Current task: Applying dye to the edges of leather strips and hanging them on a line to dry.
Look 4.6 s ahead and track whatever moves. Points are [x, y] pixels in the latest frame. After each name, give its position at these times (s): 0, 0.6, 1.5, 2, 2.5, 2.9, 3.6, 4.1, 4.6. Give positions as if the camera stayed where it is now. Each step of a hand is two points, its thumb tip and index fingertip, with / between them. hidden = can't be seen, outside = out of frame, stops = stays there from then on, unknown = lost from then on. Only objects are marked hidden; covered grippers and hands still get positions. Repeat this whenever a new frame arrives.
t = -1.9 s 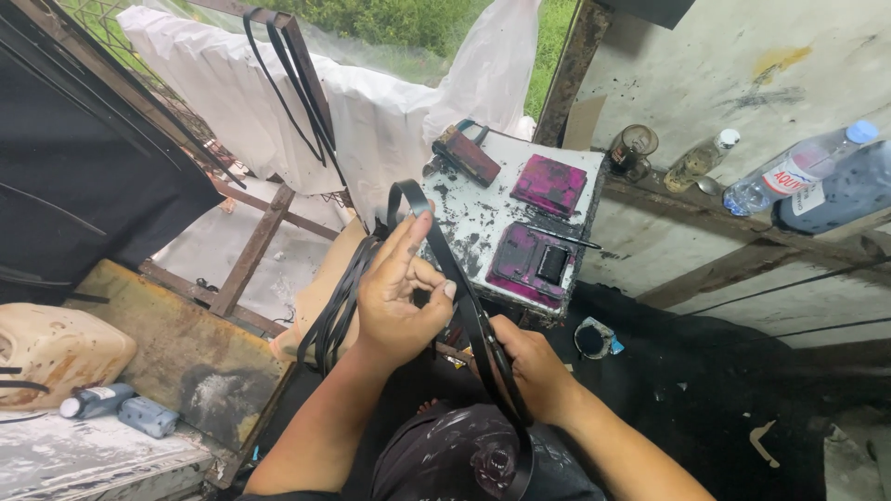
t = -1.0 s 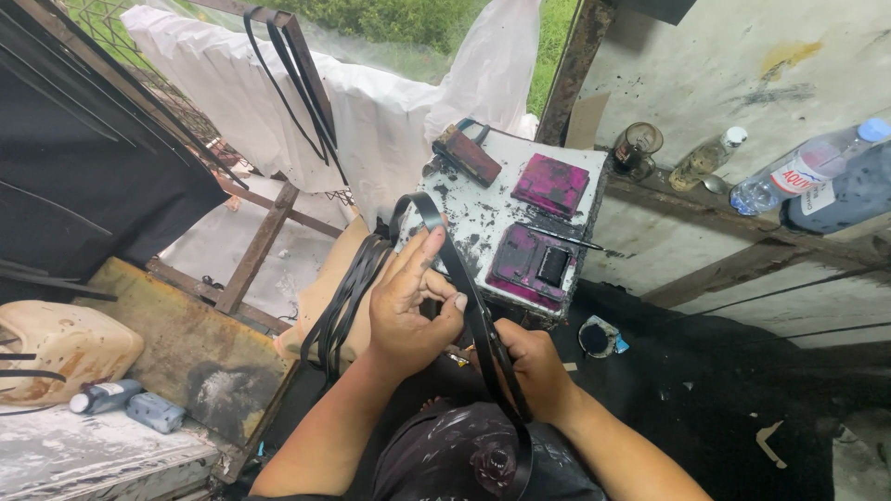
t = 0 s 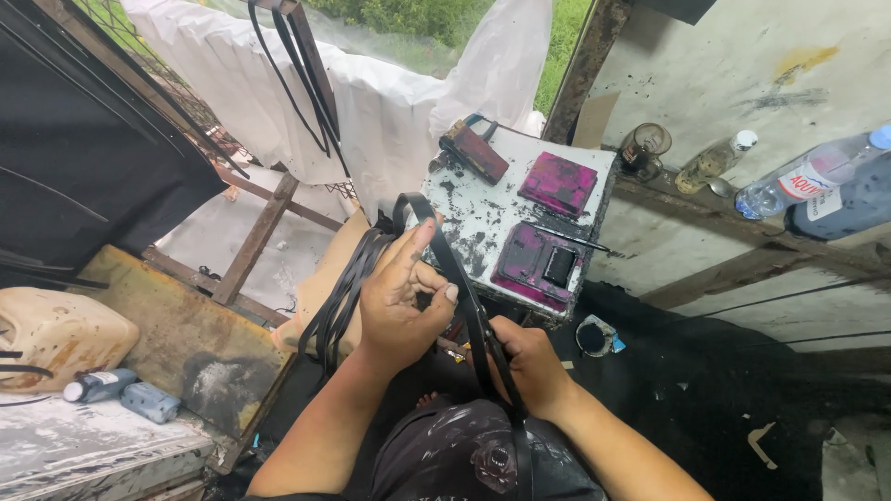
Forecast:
long black leather strip: [448, 264] [423, 293] [429, 301] [448, 278] [467, 279] [521, 297] [529, 292] [546, 244] [577, 257]
black-handled scissors: [493, 348] [500, 310] [552, 181] stops
left hand: [452, 286]/[427, 226] [394, 263]/[352, 207] [396, 275]/[358, 220] [359, 203]/[325, 167] [346, 166]/[321, 131] [456, 222]/[451, 177] [504, 266]/[508, 269] [508, 219]/[511, 213] [559, 244]/[539, 250]
right hand: [472, 345]/[474, 352] [483, 348]/[494, 331] [469, 302]/[454, 269] [556, 394]/[537, 398] [629, 452]/[612, 462] [579, 375]/[583, 405] [562, 312]/[568, 338] [580, 278]/[573, 270] [566, 257]/[562, 259]

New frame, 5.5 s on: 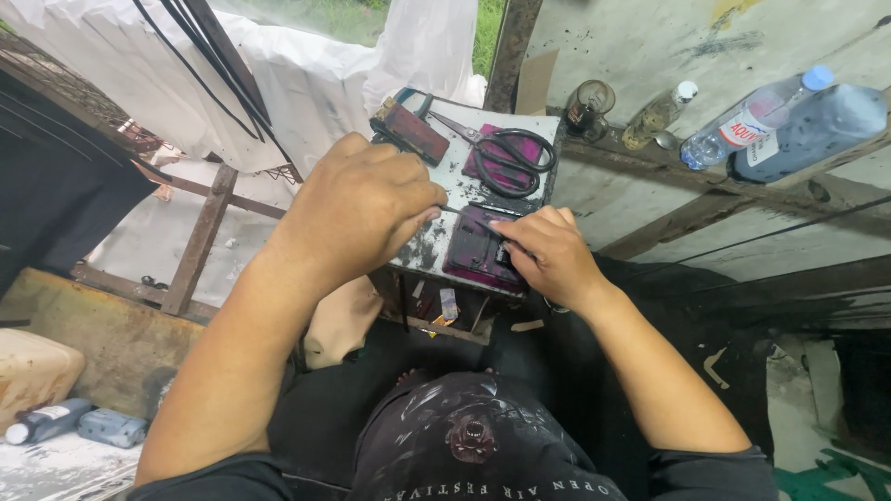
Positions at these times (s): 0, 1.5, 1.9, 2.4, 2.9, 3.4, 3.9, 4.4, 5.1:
long black leather strip: [468, 216] [502, 243] [539, 253] [563, 261] [521, 242] [473, 232] [505, 239] [554, 255] [514, 243]
left hand: [432, 208]/[429, 204] [448, 230]/[451, 228] [480, 238]/[484, 234] [510, 247]/[512, 244] [504, 241]/[505, 235] [430, 222]/[431, 215] [465, 228]/[467, 226] [512, 241]/[513, 238] [479, 232]/[488, 229]
right hand: [512, 243]/[494, 228] [567, 261]/[558, 261] [602, 270]/[593, 271] [627, 282]/[619, 281] [550, 248]/[541, 248] [529, 248]/[516, 246] [565, 256]/[550, 254] [612, 271]/[597, 269] [562, 249]/[549, 252]

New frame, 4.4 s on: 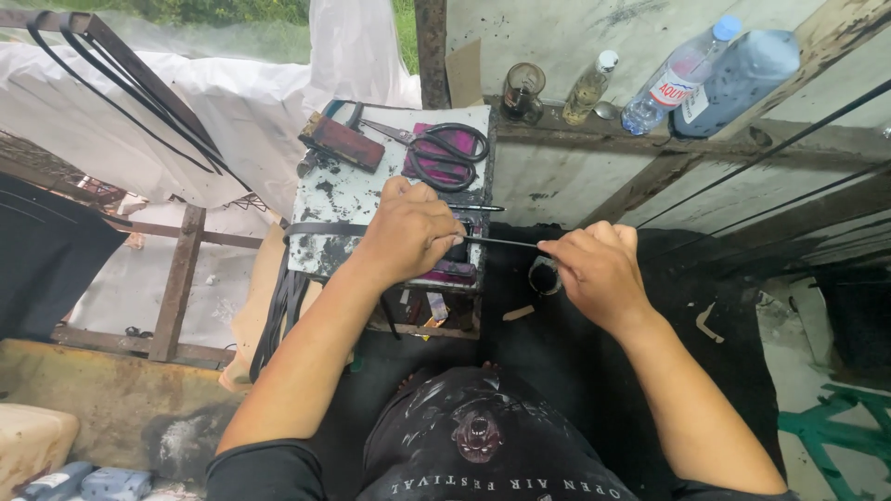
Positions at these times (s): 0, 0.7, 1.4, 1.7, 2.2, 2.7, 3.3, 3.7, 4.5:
long black leather strip: [501, 242] [457, 237] [411, 237] [438, 240] [493, 249] [512, 257] [434, 244] [412, 239] [483, 248]
left hand: [458, 235]/[458, 233] [421, 232]/[430, 227] [362, 231]/[364, 227] [389, 232]/[390, 231] [443, 240]/[441, 242] [462, 245]/[462, 244] [364, 239]/[367, 231] [356, 231]/[356, 225] [426, 237]/[426, 236]
right hand: [559, 249]/[545, 250] [503, 236]/[492, 240] [478, 243]/[462, 245] [510, 244]/[492, 248] [567, 257]/[547, 256] [570, 257]/[554, 258] [516, 248]/[500, 244] [493, 248]/[473, 245] [568, 258]/[546, 257]

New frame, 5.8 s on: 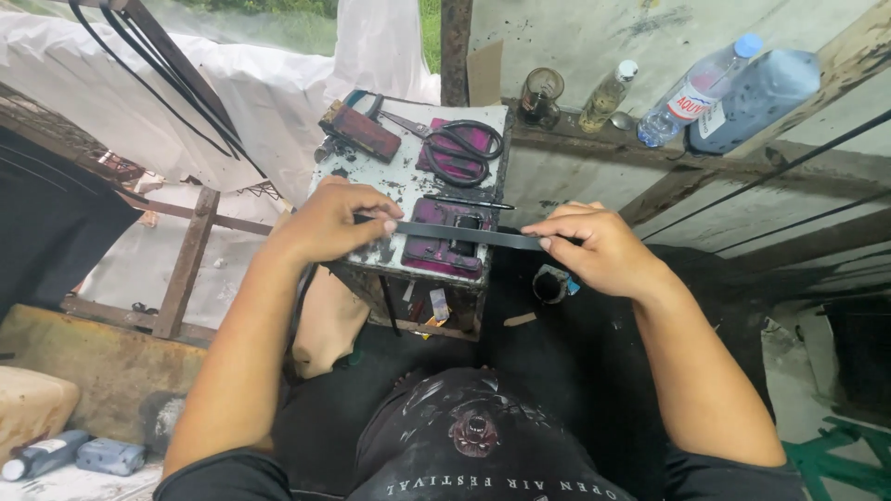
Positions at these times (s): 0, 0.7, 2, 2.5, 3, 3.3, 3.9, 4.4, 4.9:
long black leather strip: [466, 235] [424, 221] [526, 244] [523, 247] [497, 239] [441, 224] [442, 226] [489, 231] [516, 235]
left hand: [391, 227]/[400, 220] [363, 214]/[361, 208] [463, 230]/[465, 227] [462, 228]/[461, 226] [446, 226]/[448, 222] [374, 218]/[376, 210] [382, 217]/[382, 211] [426, 223]/[428, 218] [455, 228]/[455, 227]
right hand: [546, 240]/[527, 234] [509, 233]/[489, 230] [608, 263]/[589, 259] [596, 256]/[578, 252] [553, 245]/[538, 235] [528, 235]/[511, 232] [527, 243]/[508, 237] [574, 245]/[554, 243] [598, 252]/[579, 249]

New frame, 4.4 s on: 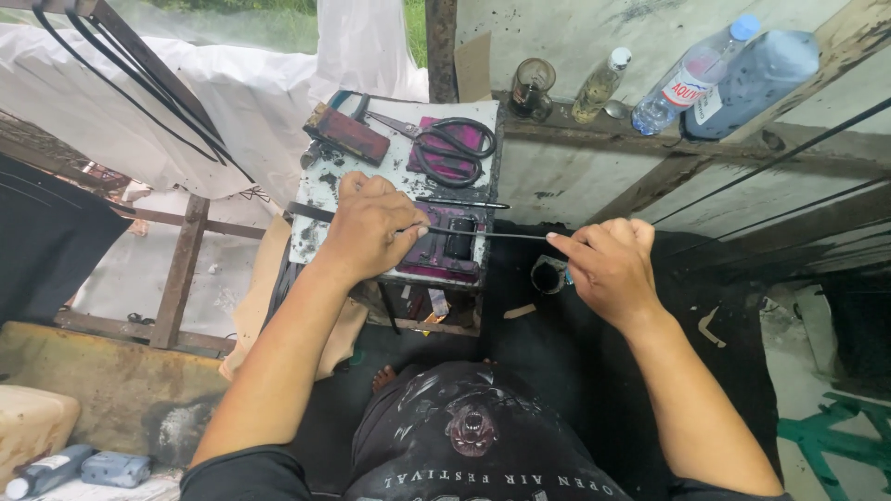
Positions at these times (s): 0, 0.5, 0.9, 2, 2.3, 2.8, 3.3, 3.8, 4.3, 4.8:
long black leather strip: [487, 234] [515, 237] [528, 242] [433, 228] [454, 232] [500, 241] [525, 241] [501, 237] [434, 223] [464, 228]
left hand: [422, 228]/[424, 223] [452, 233]/[452, 231] [468, 234]/[468, 232] [375, 222]/[375, 218] [399, 223]/[399, 223] [444, 231]/[443, 231] [464, 231]/[468, 226] [447, 221]/[459, 218] [374, 215]/[374, 209] [405, 220]/[405, 218]
right hand: [575, 244]/[554, 243] [599, 250]/[580, 247] [596, 253]/[577, 251] [512, 237]/[489, 233] [537, 240]/[516, 239] [582, 251]/[560, 251] [596, 248]/[585, 243] [556, 243]/[539, 238] [512, 238]/[496, 231] [542, 239]/[523, 234]

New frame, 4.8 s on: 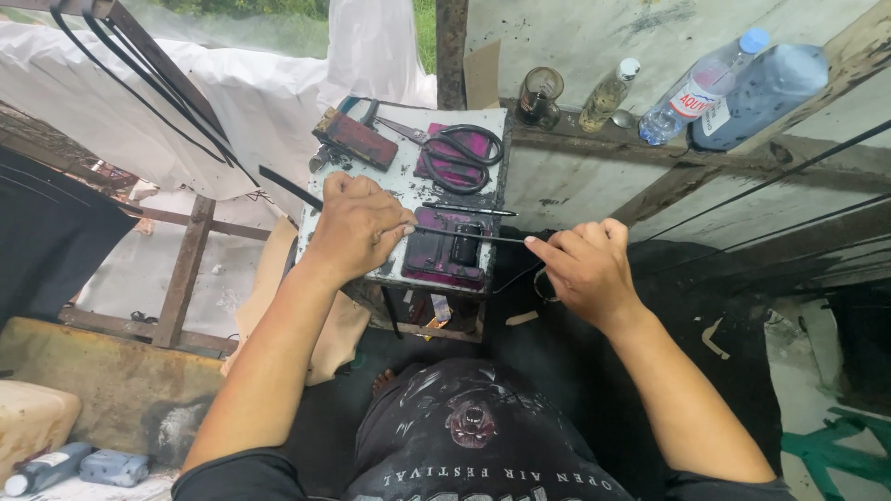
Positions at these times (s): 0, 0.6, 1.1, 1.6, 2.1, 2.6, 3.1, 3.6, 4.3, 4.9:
long black leather strip: [471, 235] [522, 243] [537, 249] [488, 237] [432, 229] [462, 235] [510, 244] [543, 255] [490, 237] [434, 232]
left hand: [412, 226]/[412, 224] [460, 235]/[462, 232] [477, 235]/[477, 234] [432, 235]/[438, 225] [367, 222]/[368, 216] [397, 228]/[398, 223] [448, 233]/[448, 232] [477, 239]/[477, 236] [413, 225]/[419, 221] [352, 225]/[352, 218]
right hand: [548, 247]/[530, 242] [600, 253]/[583, 252] [605, 253]/[586, 249] [555, 247]/[538, 239] [517, 241]/[496, 237] [547, 243]/[526, 239] [597, 256]/[575, 252] [613, 264]/[599, 258] [571, 245]/[555, 239] [533, 243]/[515, 243]

